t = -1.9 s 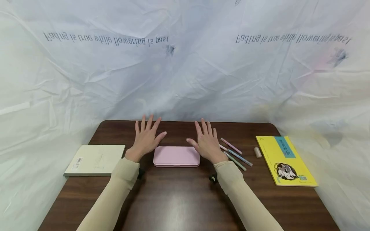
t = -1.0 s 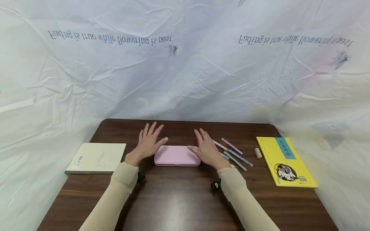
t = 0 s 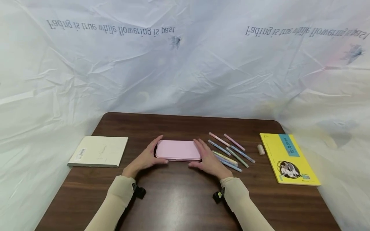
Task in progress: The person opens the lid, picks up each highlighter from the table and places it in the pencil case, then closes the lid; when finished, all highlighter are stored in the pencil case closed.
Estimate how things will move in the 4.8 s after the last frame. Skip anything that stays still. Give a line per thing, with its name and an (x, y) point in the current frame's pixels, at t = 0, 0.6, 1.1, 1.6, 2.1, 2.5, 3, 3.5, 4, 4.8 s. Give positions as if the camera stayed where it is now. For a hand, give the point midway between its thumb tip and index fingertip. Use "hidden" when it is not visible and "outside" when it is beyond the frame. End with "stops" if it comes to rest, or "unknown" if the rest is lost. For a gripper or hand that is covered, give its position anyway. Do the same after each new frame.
right hand: (192, 153) (193, 153) (194, 153) (193, 153) (193, 153) (194, 153) (194, 152) (194, 150) (195, 146) (199, 133)

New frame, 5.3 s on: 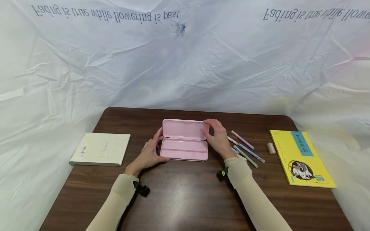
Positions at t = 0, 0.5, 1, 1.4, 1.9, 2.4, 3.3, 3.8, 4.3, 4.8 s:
right hand: (203, 127) (201, 132) (202, 146) (202, 149) unknown

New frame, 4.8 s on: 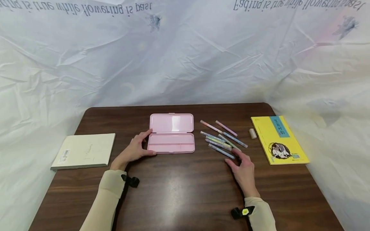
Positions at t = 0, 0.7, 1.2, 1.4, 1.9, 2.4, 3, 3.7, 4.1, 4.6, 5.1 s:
blue highlighter: (221, 151) (221, 152) (221, 150) (220, 150) (216, 146) (214, 144) (195, 133) (168, 138) (165, 143) (163, 147) (164, 149)
right hand: (231, 156) (231, 159) (231, 157) (229, 155) (226, 151) (224, 148) (201, 136) (175, 139) (171, 145) (170, 148) (170, 149)

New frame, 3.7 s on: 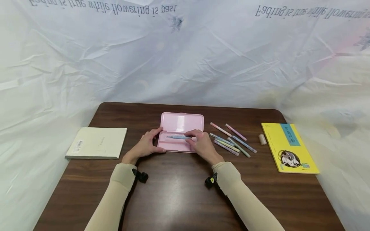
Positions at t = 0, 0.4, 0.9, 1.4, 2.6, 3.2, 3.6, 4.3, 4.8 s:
blue highlighter: (179, 137) (176, 142) (174, 146) stops
lavender highlighter: (227, 148) (227, 148) (227, 148) (227, 148) (227, 148) (227, 148) (227, 148) (226, 148) (216, 141)
right hand: (186, 138) (181, 144) (180, 147) (181, 147) (223, 147) (237, 153) (236, 154) (234, 153) (225, 146)

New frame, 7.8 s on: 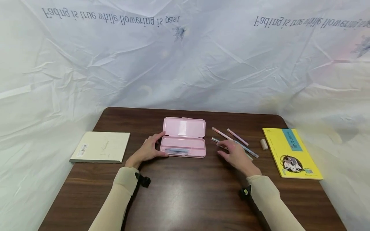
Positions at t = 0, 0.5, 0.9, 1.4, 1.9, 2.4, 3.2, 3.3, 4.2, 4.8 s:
yellow highlighter: (229, 149) (229, 149) (229, 149) (229, 149) (228, 150) (228, 150) (211, 143) (207, 142) (174, 145) (176, 150)
right hand: (220, 149) (235, 151) (239, 154) (237, 155) (237, 157) (237, 156) (218, 147) (213, 145) (183, 148) (183, 152)

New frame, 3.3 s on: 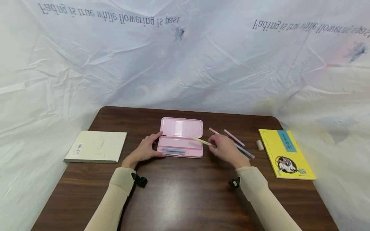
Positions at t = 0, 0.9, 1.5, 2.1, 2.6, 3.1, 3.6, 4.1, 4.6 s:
yellow highlighter: (205, 142) (172, 145) (173, 150) stops
right hand: (211, 146) (181, 149) (181, 153) (182, 153) (191, 147) (215, 146) (225, 148) stops

